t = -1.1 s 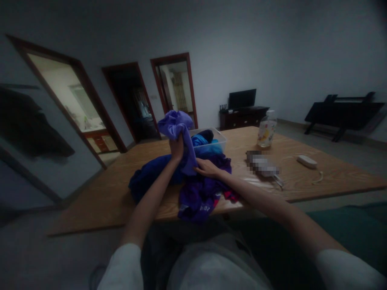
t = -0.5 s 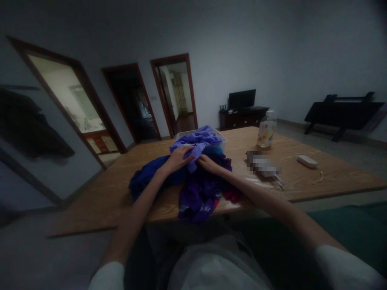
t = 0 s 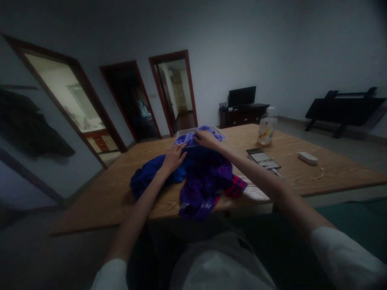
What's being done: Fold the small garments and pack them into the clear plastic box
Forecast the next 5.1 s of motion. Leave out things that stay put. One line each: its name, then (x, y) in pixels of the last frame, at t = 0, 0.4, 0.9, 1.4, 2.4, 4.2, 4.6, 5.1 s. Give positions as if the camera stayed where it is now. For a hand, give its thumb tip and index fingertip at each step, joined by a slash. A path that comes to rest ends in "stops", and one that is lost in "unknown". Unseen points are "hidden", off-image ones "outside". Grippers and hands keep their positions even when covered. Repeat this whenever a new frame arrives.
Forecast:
dark purple garment with pink stripes: (206, 185) (206, 185) (204, 185) (204, 185) (206, 177) stops
left hand: (186, 152)/(187, 144) (191, 143)/(192, 143) (189, 163)/(192, 163) (190, 163)/(193, 163) (202, 176)/(203, 158) (199, 171)/(202, 159) (198, 169)/(198, 161) (198, 169)/(197, 165)
right hand: (194, 135)/(194, 135) (200, 149)/(198, 145) (197, 170)/(199, 168) (195, 170)/(197, 170) unknown

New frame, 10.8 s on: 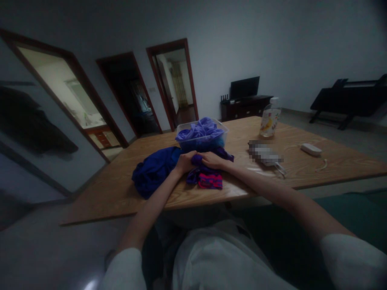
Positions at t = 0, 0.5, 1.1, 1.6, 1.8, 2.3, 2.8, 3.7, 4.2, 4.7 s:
left hand: (199, 163)/(197, 159) (199, 162)/(197, 158) (199, 162)/(197, 159) (199, 163)/(197, 159) (199, 163)/(197, 159) (199, 163)/(197, 158) (199, 163)/(197, 158) (197, 160)/(197, 152) (208, 173)/(209, 154) (198, 159)/(199, 155)

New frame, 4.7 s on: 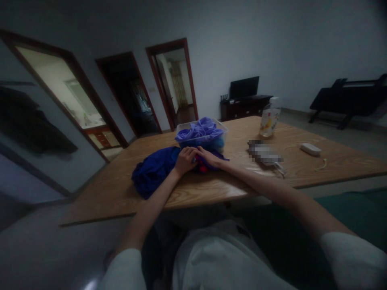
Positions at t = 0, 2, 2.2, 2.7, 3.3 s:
dark purple garment with pink stripes: (204, 164) (203, 161) (197, 160) (194, 164) (200, 166)
left hand: (198, 159)/(199, 155) (198, 159)/(199, 153) (192, 152)/(192, 151) (190, 151)/(193, 150) (199, 155)/(201, 148)

